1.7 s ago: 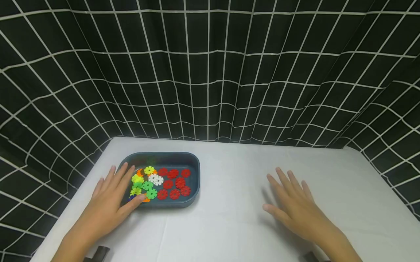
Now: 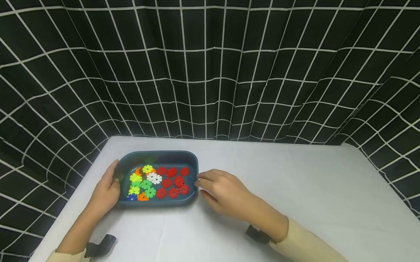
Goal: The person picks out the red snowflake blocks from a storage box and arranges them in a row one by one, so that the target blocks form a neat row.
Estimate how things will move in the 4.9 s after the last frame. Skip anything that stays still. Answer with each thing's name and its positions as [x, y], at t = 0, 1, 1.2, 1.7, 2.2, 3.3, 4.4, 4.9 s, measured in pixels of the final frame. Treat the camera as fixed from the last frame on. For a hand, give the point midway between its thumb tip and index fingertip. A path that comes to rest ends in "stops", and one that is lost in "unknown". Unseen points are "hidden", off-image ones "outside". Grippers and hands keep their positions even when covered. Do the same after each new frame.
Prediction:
red snowflake block: [161, 193] [160, 195] [160, 194] [166, 184] [166, 184] [163, 169] [180, 157] [193, 152]
right hand: [203, 188] [163, 200] [162, 198] [169, 187] [170, 181] [170, 166] [188, 155] [201, 149]

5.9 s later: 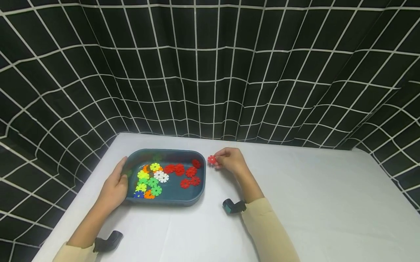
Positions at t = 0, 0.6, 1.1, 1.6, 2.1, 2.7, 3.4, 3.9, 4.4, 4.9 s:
red snowflake block: [196, 164] [196, 164] [196, 164] [195, 163] [196, 159] [202, 153] [217, 152] [224, 163] stops
right hand: [220, 158] [222, 161] [211, 151] [196, 168] [200, 163] [208, 150] [225, 150] [231, 159] stops

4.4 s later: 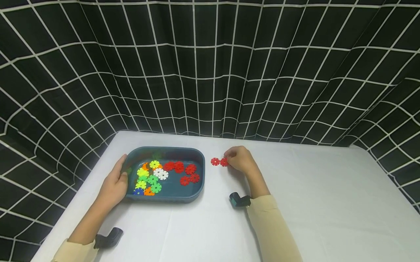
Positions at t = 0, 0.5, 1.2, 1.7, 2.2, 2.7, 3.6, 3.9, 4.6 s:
right hand: [231, 159] [231, 158] [215, 148] [179, 169] [176, 180] [176, 178] [181, 182] stops

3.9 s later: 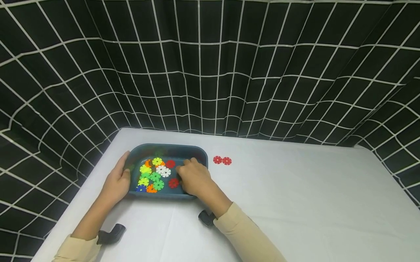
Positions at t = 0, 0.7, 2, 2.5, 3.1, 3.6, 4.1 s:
red snowflake block: hidden hidden [177, 174] [186, 167] [200, 158] [218, 155] [230, 157]
right hand: [184, 178] [186, 178] [181, 172] [191, 164] [207, 155] [225, 152] [236, 154]

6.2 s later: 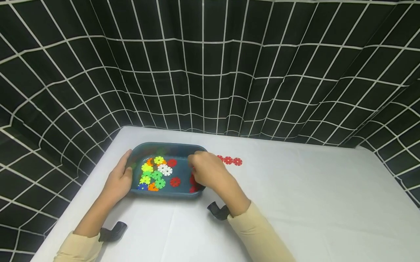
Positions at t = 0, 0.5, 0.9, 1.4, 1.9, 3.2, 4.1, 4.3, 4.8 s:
red snowflake block: hidden hidden hidden [196, 167] [208, 156] [243, 157] [246, 162] stops
right hand: [200, 169] [196, 182] [193, 182] [193, 171] [205, 159] [242, 156] [248, 158] [248, 158] [244, 152]

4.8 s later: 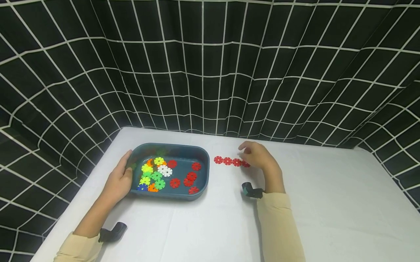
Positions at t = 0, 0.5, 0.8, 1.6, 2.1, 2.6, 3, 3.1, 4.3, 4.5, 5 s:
red snowflake block: [194, 191] [194, 191] [194, 191] [187, 183] [183, 178] [182, 176] [180, 180] [179, 179] [193, 165] [195, 164] [203, 163]
right hand: [244, 153] [217, 148] [190, 168] [192, 189] [188, 184] [185, 176] [181, 176] [181, 175] [199, 163] [203, 162] [211, 162]

